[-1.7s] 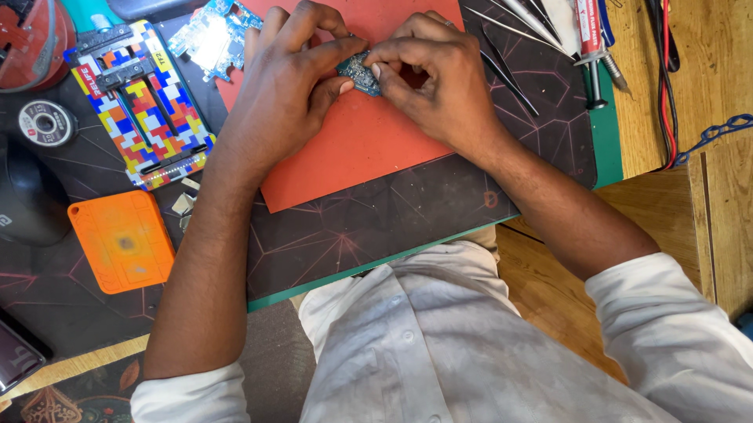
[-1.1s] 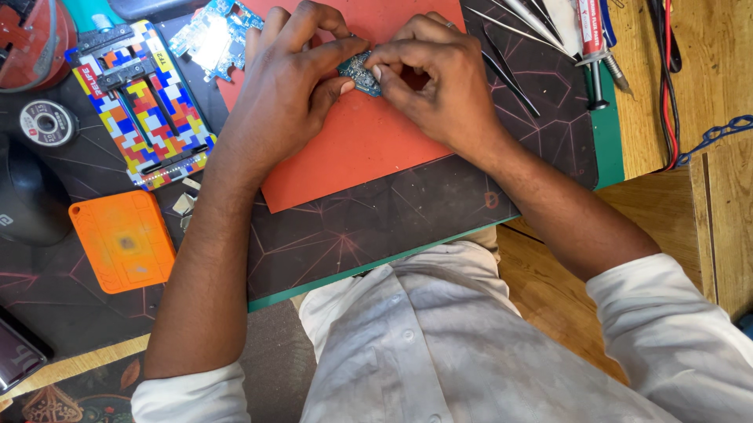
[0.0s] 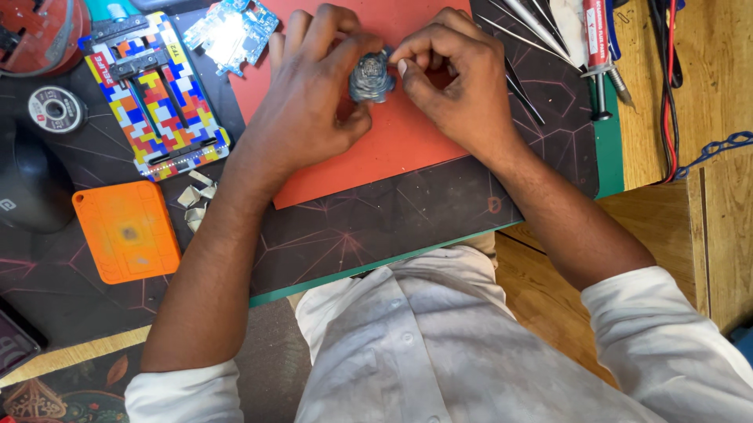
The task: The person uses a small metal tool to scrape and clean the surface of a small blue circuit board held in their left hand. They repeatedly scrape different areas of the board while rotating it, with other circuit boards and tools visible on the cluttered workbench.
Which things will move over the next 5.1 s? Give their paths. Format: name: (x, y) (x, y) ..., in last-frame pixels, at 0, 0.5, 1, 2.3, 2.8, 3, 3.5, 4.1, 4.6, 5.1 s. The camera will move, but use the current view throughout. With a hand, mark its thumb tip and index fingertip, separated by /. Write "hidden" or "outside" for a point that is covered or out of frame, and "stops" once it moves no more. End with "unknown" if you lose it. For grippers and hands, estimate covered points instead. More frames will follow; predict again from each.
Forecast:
small metal scraping tool: (392, 63) (378, 74) (378, 73) (379, 72) (380, 71) (379, 71) (373, 87) stops
right hand: (409, 71)/(401, 61) (396, 82)/(385, 70) (394, 78)/(384, 68) (393, 76)/(386, 66) (394, 77)/(386, 67) (394, 76)/(385, 64) (387, 94)/(380, 80) stops

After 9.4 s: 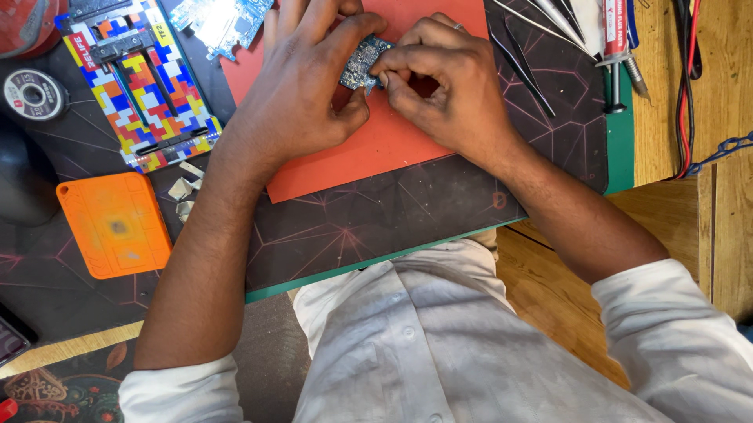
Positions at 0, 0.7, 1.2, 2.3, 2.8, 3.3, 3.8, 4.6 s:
small metal scraping tool: (374, 74) (375, 71) (373, 76) (373, 73) (369, 68) (390, 48) (380, 65) (377, 71)
left hand: (353, 103)/(370, 36) (353, 106)/(370, 38) (353, 105)/(370, 36) (354, 103)/(371, 36) (356, 98)/(370, 35) (380, 106)/(357, 19) (359, 86)/(354, 32) (356, 104)/(361, 46)
right hand: (392, 81)/(380, 65) (392, 79)/(382, 65) (389, 83)/(379, 69) (389, 79)/(379, 65) (385, 74)/(378, 61) (404, 49)/(399, 43) (395, 69)/(385, 56) (392, 75)/(384, 68)

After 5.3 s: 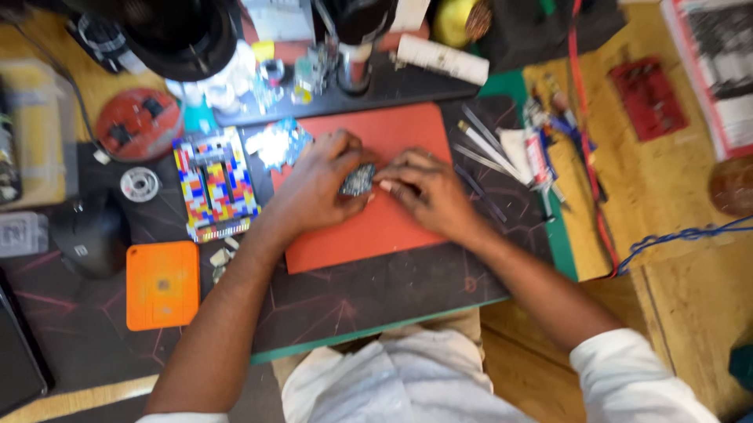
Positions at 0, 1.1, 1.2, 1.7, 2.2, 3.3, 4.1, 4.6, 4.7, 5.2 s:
small blue circuit board: (358, 180) (366, 166) (364, 163) (365, 137) (366, 109) (358, 74) stops
small metal scraping tool: (376, 181) (385, 172) (383, 168) (384, 146) (387, 117) (382, 90) (383, 87) (385, 82) stops
left hand: (368, 200)/(376, 161) (380, 192)/(383, 151) (378, 188)/(382, 146) (379, 166)/(386, 123) (379, 146)/(389, 97) (378, 114)/(378, 51) (378, 111)/(382, 50) stops
right hand: (385, 187)/(378, 177) (394, 180)/(391, 170) (394, 176)/(388, 166) (395, 153)/(388, 143) (400, 126)/(391, 115) (399, 96)/(392, 85) (395, 94)/(391, 82) (397, 94)/(392, 81) (397, 96)/(392, 81) (396, 90)/(391, 75)

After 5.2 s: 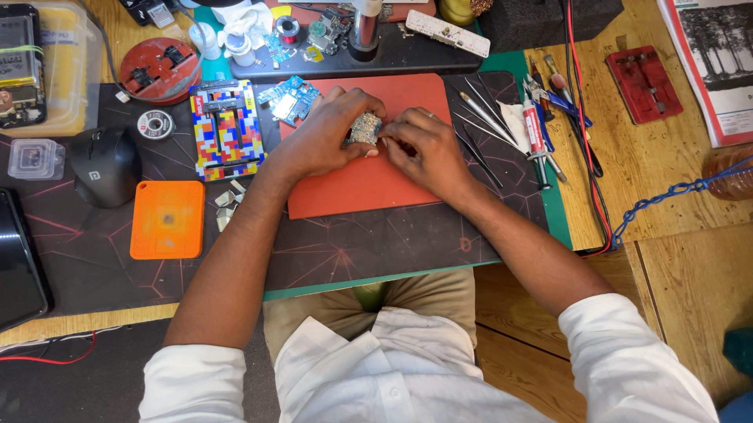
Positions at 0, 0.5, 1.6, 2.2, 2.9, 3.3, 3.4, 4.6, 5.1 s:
small metal scraping tool: (380, 136) (381, 136) (383, 134) (379, 139) (382, 133) (380, 139) (383, 134) (381, 134) (391, 123)
left hand: (376, 157)/(380, 116) (375, 156)/(380, 115) (376, 157)/(381, 116) (376, 157)/(381, 115) (375, 159)/(381, 118) (375, 158)/(382, 116) (375, 158)/(381, 117) (374, 156)/(379, 115) (354, 129)/(354, 91)
right hand: (388, 143)/(385, 131) (387, 144)/(384, 133) (388, 142)/(386, 132) (387, 145)/(384, 134) (390, 141)/(386, 132) (390, 141)/(386, 131) (390, 142)/(387, 132) (390, 141)/(386, 131) (398, 129)/(396, 122)

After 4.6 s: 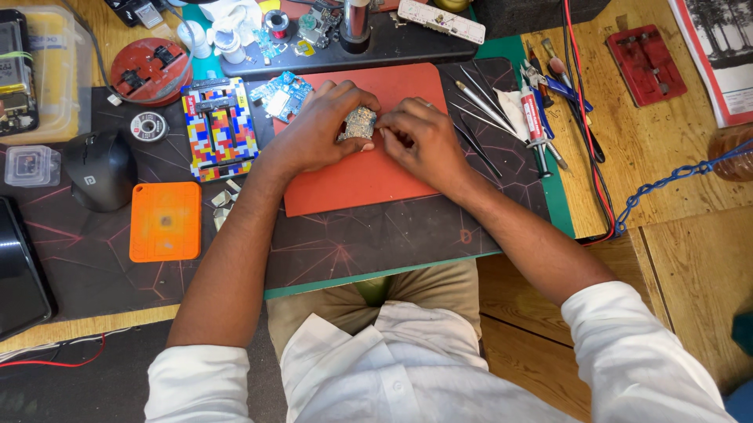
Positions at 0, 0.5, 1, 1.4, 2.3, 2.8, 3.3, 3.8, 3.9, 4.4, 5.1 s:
small metal scraping tool: (376, 127) (387, 116) (384, 115) (384, 116) (386, 116) (387, 118) (386, 120) (380, 122) stops
black smartphone: (18, 266) (18, 266) outside outside outside stops
left hand: (370, 150)/(374, 108) (348, 123)/(346, 84) (30, 235)/outside (31, 236)/(2, 264) (110, 177)/(72, 169) (363, 152)/(375, 99) (369, 152)/(379, 105) (364, 153)/(380, 109) (367, 154)/(379, 109) (359, 145)/(380, 110) (358, 145)/(381, 110)
right hand: (386, 134)/(382, 124) (394, 122)/(391, 114) (394, 122)/(392, 114) (392, 122)/(390, 115) (393, 123)/(390, 116) (395, 123)/(393, 115) (393, 128)/(390, 120) (389, 129)/(384, 119) stops

